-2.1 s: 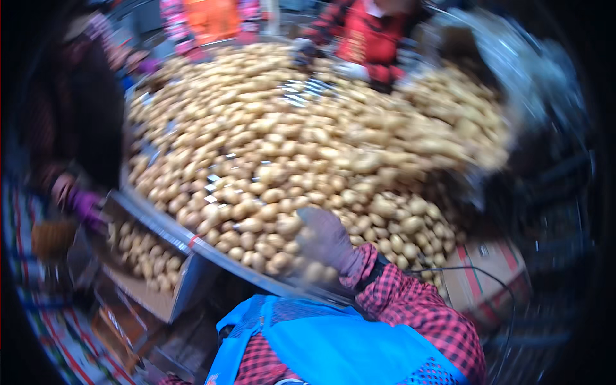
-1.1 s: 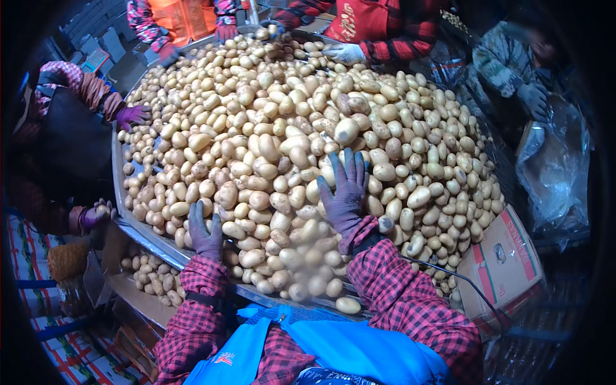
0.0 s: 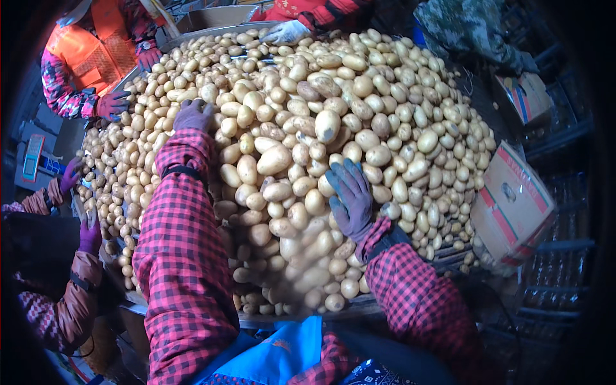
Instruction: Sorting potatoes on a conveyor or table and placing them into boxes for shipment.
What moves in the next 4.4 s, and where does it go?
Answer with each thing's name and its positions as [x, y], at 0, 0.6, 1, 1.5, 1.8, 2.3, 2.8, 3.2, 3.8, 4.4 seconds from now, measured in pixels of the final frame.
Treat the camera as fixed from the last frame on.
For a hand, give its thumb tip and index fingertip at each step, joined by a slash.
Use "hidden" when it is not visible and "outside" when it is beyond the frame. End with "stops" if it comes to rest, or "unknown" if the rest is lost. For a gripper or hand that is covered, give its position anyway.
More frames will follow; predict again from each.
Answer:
large oval potato: [274, 160] [270, 216] [268, 258] [268, 311] [251, 347] outside outside hidden hidden hidden
oval tan potato: hidden hidden hidden [277, 331] [268, 354] outside outside hidden hidden hidden
left hand: [213, 104]/[201, 102] [273, 171]/[266, 160] [273, 163]/[261, 148] [250, 330]/[251, 280] [246, 353]/[245, 325] outside/[198, 380] outside [164, 359]/[155, 355] [182, 280]/[156, 274] [181, 285]/[157, 279]
right hand: [332, 197]/[328, 174] [327, 199]/[323, 176] [325, 198]/[323, 174] [322, 189]/[320, 168] [325, 181]/[325, 159] [263, 235]/[251, 217] [272, 226]/[262, 212] [282, 227]/[273, 212] [255, 247]/[245, 228] [146, 253]/[139, 219]

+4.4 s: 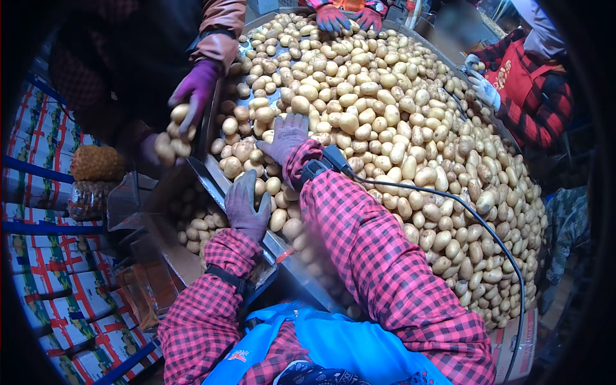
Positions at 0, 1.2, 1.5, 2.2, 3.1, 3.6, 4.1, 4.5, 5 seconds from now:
left hand: [267, 197]/[254, 172] [260, 199]/[250, 175] [260, 200]/[250, 178] [260, 197]/[249, 173] [263, 195]/[254, 173] [261, 194]/[251, 173] [262, 193]/[253, 172] [263, 189]/[253, 167] [288, 227]/[296, 206]
right hand: [259, 144]/[281, 115] [344, 108]/[355, 88] [351, 106]/[364, 87] [266, 213]/[272, 187] [356, 126]/[377, 95] [311, 153]/[322, 126] [282, 217]/[283, 191] [320, 255]/[316, 236] [317, 163]/[314, 149]

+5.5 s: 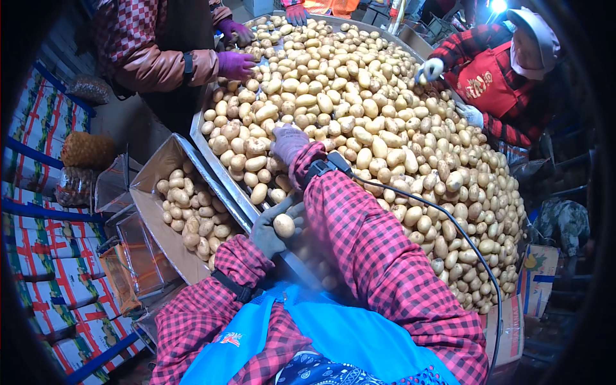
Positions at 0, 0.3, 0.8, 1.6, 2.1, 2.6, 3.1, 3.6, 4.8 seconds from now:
small round potato: [284, 225] [275, 226] [275, 228] [239, 252] hidden hidden hidden hidden hidden
small oval potato: hidden [289, 196] [287, 212] [240, 232] [201, 230] hidden hidden hidden hidden
oblong yellow potato: hidden hidden [276, 158] [227, 220] hidden hidden hidden hidden hidden
left hand: [281, 206]/[297, 191] [273, 215]/[280, 191] [261, 194]/[290, 192] [215, 225]/[240, 212] [182, 222]/[202, 212] [209, 231]/[205, 226] [195, 210]/[193, 208] [161, 227]/[179, 205] [163, 222]/[155, 208]
right hand: [270, 143]/[277, 132] [293, 196]/[293, 181] [272, 168]/[273, 149] [244, 215]/[240, 199] [283, 204]/[287, 182] [282, 205]/[286, 183] [281, 202]/[284, 182] [282, 200]/[286, 181] [282, 205]/[285, 188]

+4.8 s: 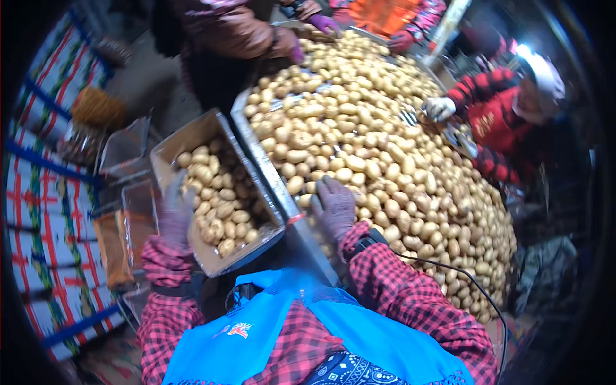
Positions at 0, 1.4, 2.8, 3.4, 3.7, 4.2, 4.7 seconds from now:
pale oval potato: hidden [331, 241] [331, 249] [296, 262] [261, 264] [142, 247] hidden
smooth tan potato: hidden hidden [352, 240] [314, 243] [277, 240] [134, 226] [179, 262]
left hand: [189, 192]/[182, 176] [336, 213]/[354, 225] [341, 234]/[356, 230] [314, 257]/[321, 235] [277, 259]/[282, 233] [125, 229]/[135, 217] [160, 261]/[170, 250]
right hand: [315, 199]/[320, 184] [364, 244]/[376, 218] [355, 256]/[368, 227] [349, 234]/[361, 208] [357, 226]/[367, 206] [369, 216]/[373, 203] [370, 209]/[375, 196]

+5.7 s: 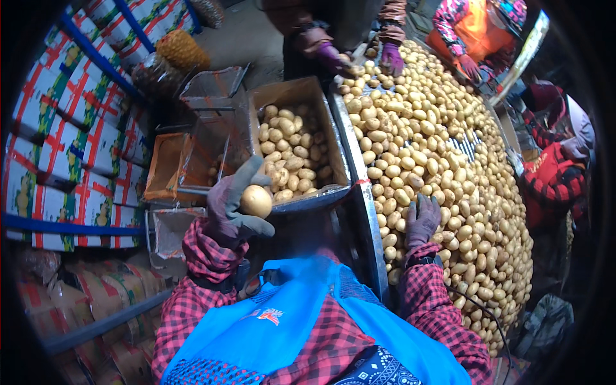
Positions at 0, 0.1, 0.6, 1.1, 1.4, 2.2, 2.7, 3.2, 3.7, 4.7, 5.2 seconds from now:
smooth tan potato: [255, 201] [246, 182] [275, 161] hidden hidden hidden hidden hidden hidden hidden hidden
round yellow potato: hidden hidden hidden hidden hidden [377, 151] [375, 182] [373, 183] [379, 183] [377, 172] [374, 173]
left hand: [267, 237]/[250, 156] [257, 208]/[242, 142] [236, 157]/[252, 150] [360, 156]/[359, 143] [368, 164]/[373, 153] [362, 142]/[377, 147] [380, 188]/[382, 173] [375, 190]/[380, 174] [381, 189]/[386, 174] [383, 165]/[382, 168] [376, 162]/[386, 168]
right hand: [410, 204]/[418, 194] [408, 203]/[416, 193] [413, 203]/[420, 195] [401, 205]/[410, 195] [411, 170]/[420, 161] [394, 152]/[397, 137] [420, 156]/[433, 157] [381, 140]/[391, 137] [403, 179]/[423, 167] [442, 146]/[444, 141] [439, 158]/[440, 158]

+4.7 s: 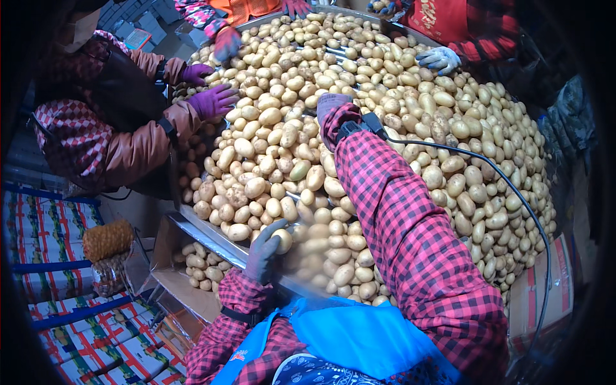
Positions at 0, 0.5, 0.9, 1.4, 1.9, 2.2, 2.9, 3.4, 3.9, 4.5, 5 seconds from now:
round yellow potato: [281, 241] [282, 240] [285, 238] [266, 241] [213, 279] [198, 310] [189, 347] [163, 354] [163, 323] hidden hidden
greenish potato: [300, 170] [300, 170] [306, 168] [287, 170] [265, 268] [268, 273] [269, 268] [268, 269] [266, 273] [293, 299] [379, 318]
left hand: [278, 237]/[286, 222] [273, 230]/[289, 220] [288, 237]/[289, 222] [250, 236]/[265, 218] [195, 275]/[213, 262] [186, 313]/[190, 300] [181, 361]/[175, 344] [153, 361]/[150, 347] [154, 330]/[146, 315] unknown
right hand: [327, 114]/[325, 103] [337, 126]/[339, 122] [315, 157]/[316, 148] [294, 166]/[294, 170] [264, 275]/[251, 257] [270, 280]/[253, 263] [275, 270]/[256, 255] [274, 270]/[255, 255] [268, 277]/[255, 257] [285, 303]/[278, 287] [364, 325]/[361, 302]

